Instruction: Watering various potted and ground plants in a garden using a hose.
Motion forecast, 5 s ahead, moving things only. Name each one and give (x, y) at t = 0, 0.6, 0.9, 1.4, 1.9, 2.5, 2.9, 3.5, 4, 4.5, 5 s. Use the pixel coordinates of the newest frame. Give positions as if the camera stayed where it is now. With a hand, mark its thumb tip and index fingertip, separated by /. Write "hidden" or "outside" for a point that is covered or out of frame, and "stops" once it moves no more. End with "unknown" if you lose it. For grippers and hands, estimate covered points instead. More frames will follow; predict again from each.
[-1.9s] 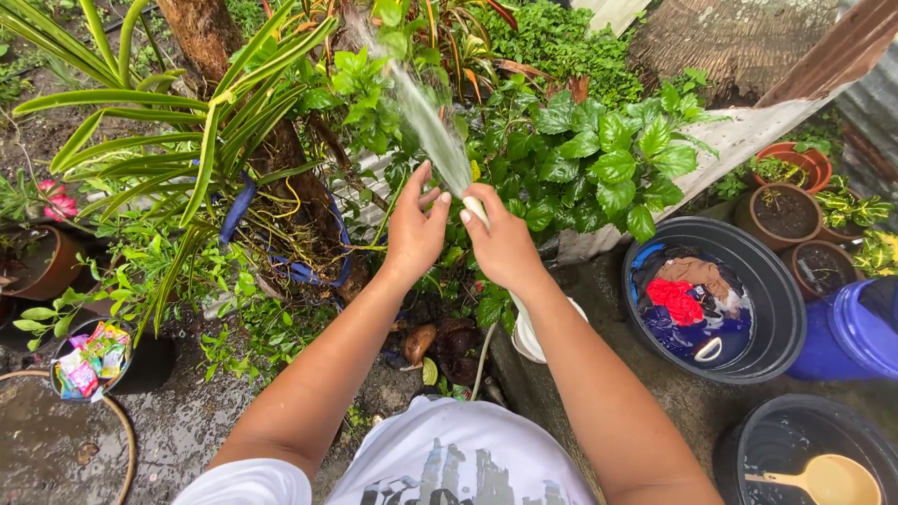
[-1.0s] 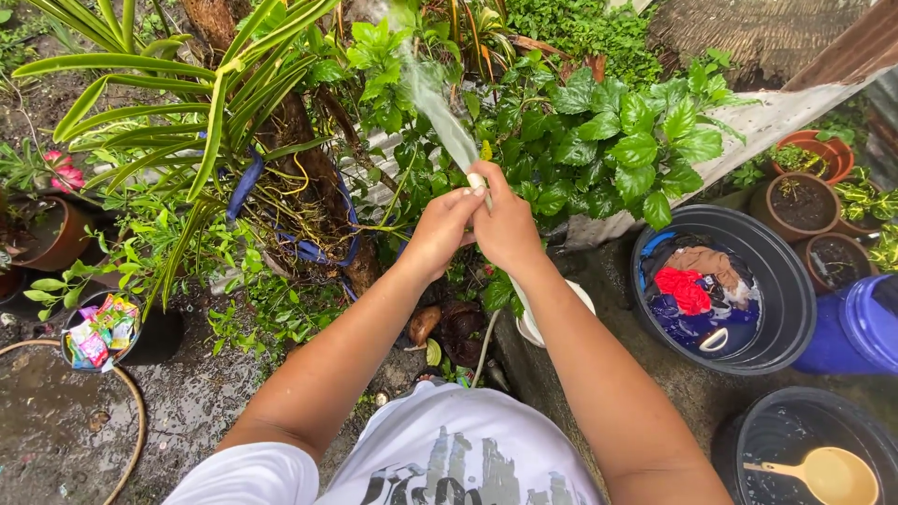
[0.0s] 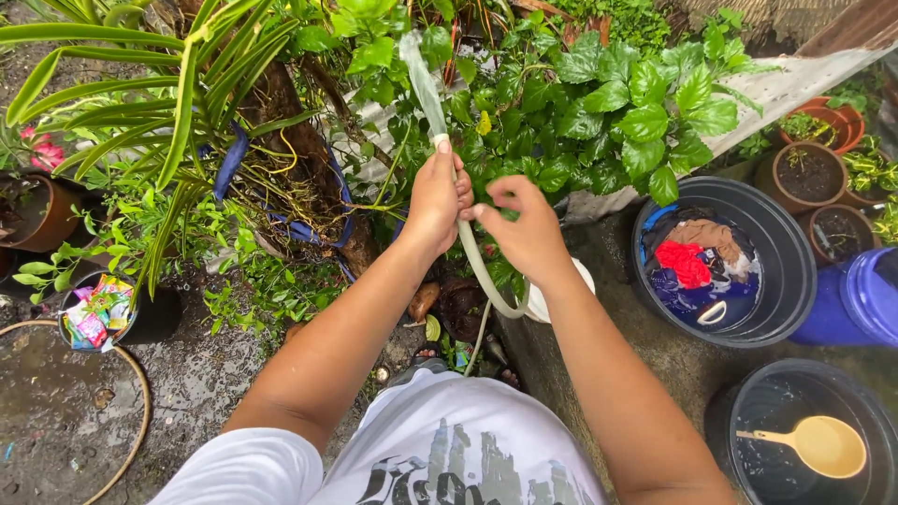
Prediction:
pale garden hose: (469, 241) (480, 260) (486, 267) (484, 265) (430, 218) (322, 278) (338, 329) (401, 374) (588, 352) (590, 379) (592, 381)
left hand: (443, 143)/(458, 168) (455, 165)/(471, 189) (464, 173)/(480, 196) (461, 169)/(478, 194) (407, 182)/(435, 181) (285, 257)/(309, 243) (246, 318)/(237, 306) (281, 450)/(265, 430) (447, 426)/(441, 412) (459, 424)/(453, 418) (459, 434)/(455, 423)
right hand: (476, 213)/(492, 185) (509, 245)/(520, 219) (530, 269)/(541, 244) (551, 262)/(562, 234) (424, 234)/(433, 186) (327, 292)/(310, 262) (337, 339)/(325, 321) (404, 382)/(389, 367) (501, 403)/(494, 392) (553, 425)/(545, 417) (556, 422)/(548, 415)

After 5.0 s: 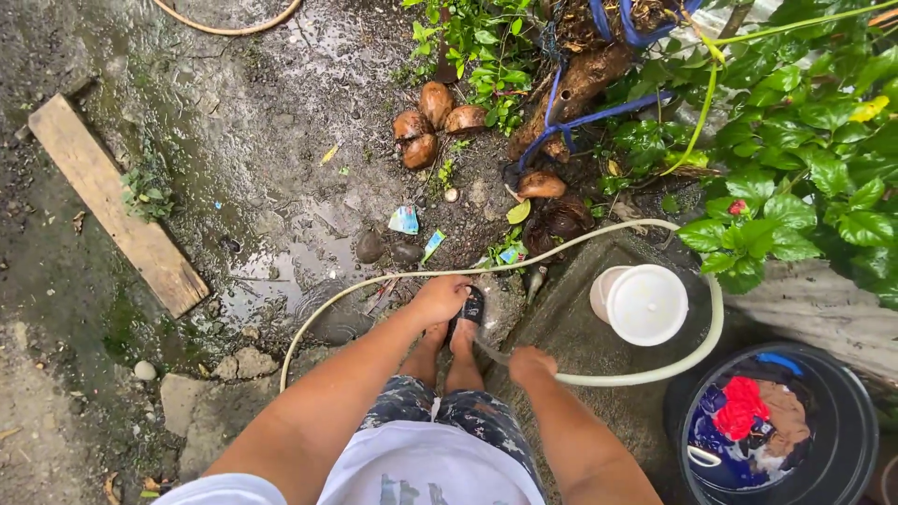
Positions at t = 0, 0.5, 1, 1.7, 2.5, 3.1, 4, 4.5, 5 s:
pale garden hose: (582, 380) (523, 235) (557, 96) (624, 72) outside outside outside outside outside
left hand: (467, 290)/(469, 282) (488, 202)/(485, 194) outside outside outside outside outside outside outside
right hand: (524, 370)/(521, 360) (518, 246)/(524, 222) (552, 105)/(558, 73) (611, 85)/(616, 58) outside outside outside outside outside

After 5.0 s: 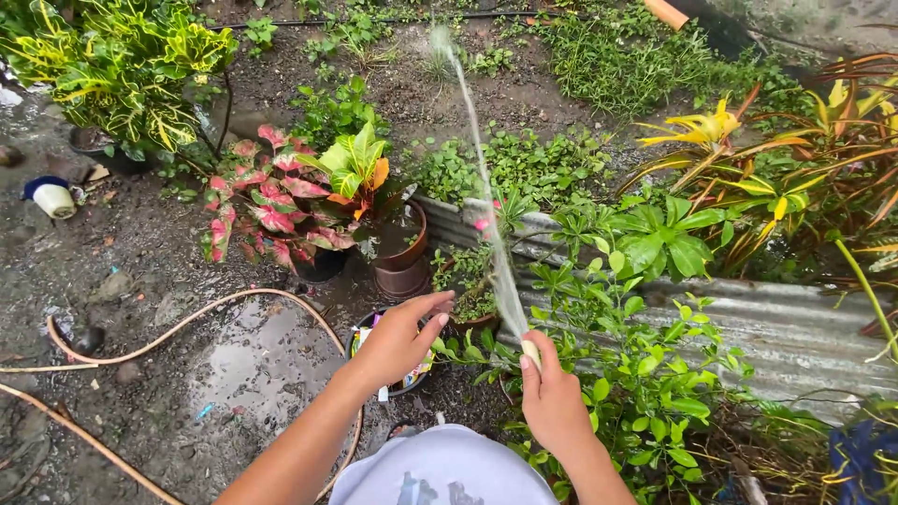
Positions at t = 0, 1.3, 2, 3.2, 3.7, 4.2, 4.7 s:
pale garden hose: (532, 353) (509, 315) (510, 329) (504, 345) (473, 364) (457, 369) (468, 364)
left hand: (445, 321)/(451, 295) (419, 297)/(414, 263) (429, 314)/(426, 282) (436, 326)/(436, 294) (433, 326)/(431, 293) (409, 341)/(403, 305) (397, 342)/(387, 298)
right hand: (524, 361)/(527, 337) (503, 318)/(507, 300) (500, 335)/(503, 317) (497, 348)/(501, 330) (466, 370)/(467, 350) (450, 377)/(451, 356) (461, 370)/(465, 349)

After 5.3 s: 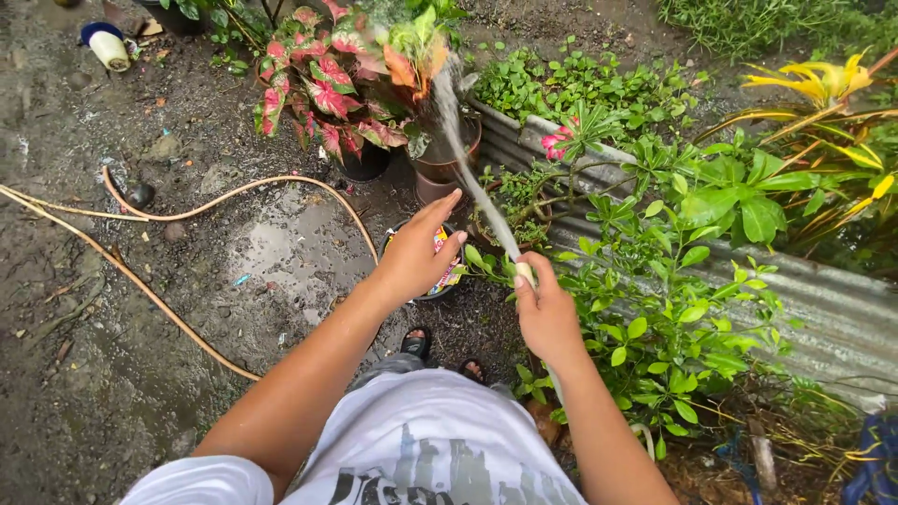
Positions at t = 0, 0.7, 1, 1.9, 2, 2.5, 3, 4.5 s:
pale garden hose: (525, 275) (498, 280) (485, 274) (477, 273) (477, 273) (476, 274) (484, 274) (486, 275)
left hand: (462, 234)/(456, 188) (459, 232)/(455, 187) (430, 226)/(424, 189) (421, 227)/(416, 189) (421, 225)/(417, 189) (420, 227)/(417, 192) (420, 228)/(418, 193) (424, 229)/(413, 178)
right hand: (518, 278)/(522, 261) (490, 289)/(493, 269) (478, 283)/(479, 264) (469, 280)/(471, 263) (469, 280)/(472, 262) (468, 281)/(471, 264) (475, 279)/(479, 262) (477, 279)/(481, 262)

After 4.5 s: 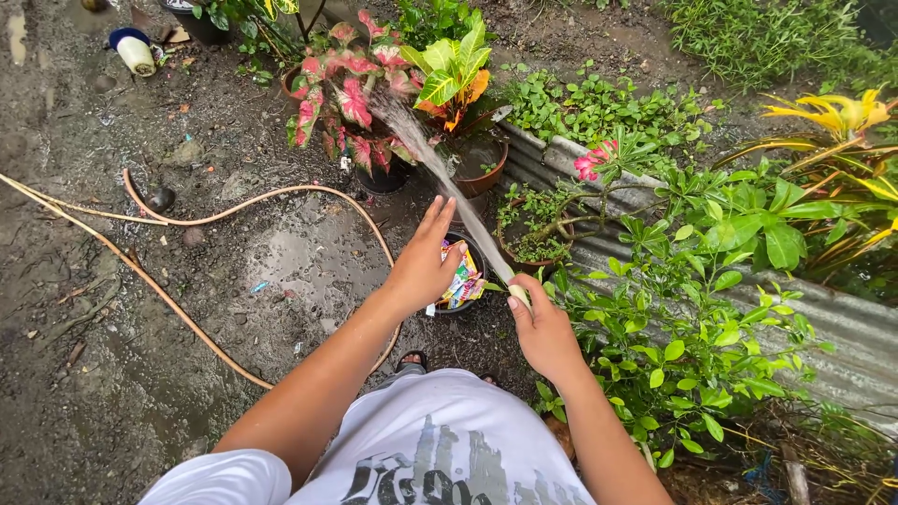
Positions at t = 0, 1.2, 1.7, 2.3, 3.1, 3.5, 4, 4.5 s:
left hand: (460, 249)/(450, 198) (458, 250)/(455, 205) (462, 250)/(456, 205) (469, 258)/(470, 220) (471, 258)/(467, 217) (473, 261)/(470, 217) (470, 258)/(466, 215) (468, 258)/(463, 214)

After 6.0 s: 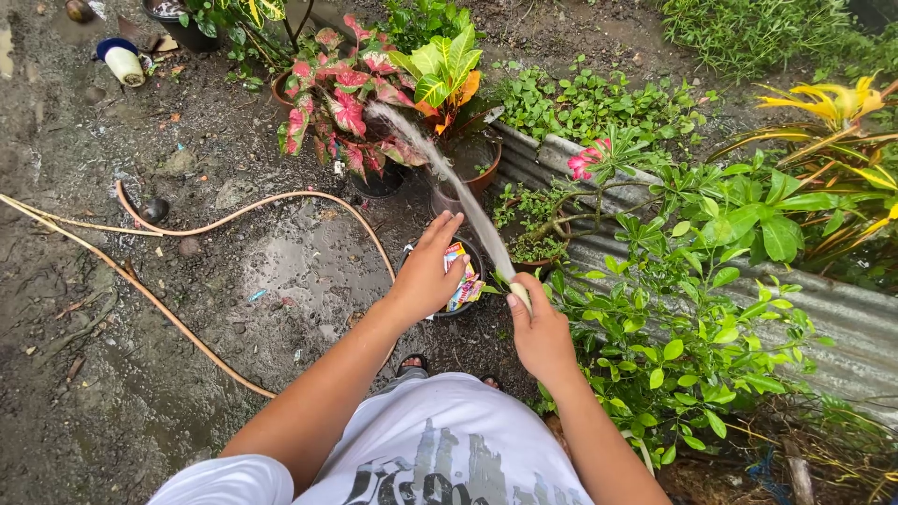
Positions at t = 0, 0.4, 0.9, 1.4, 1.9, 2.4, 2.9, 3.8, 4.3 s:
pale garden hose: (519, 295) (588, 280) (542, 297) (604, 292) (641, 294) (669, 306) (696, 312) (660, 303) (601, 307)
left hand: (464, 260)/(457, 216) (464, 261)/(456, 216) (475, 265)/(471, 219) (476, 269)/(472, 221) (478, 269)/(474, 222) (475, 270)/(471, 223) (474, 272)/(471, 224) (478, 266)/(476, 219) (475, 263)/(473, 217)
right hand: (510, 299)/(515, 282) (578, 283)/(587, 268) (533, 305)/(537, 285) (594, 296)/(599, 282) (632, 295)/(639, 283) (661, 302)/(666, 297) (690, 307)/(695, 303) (653, 300)/(659, 292) (591, 309)/(597, 295)

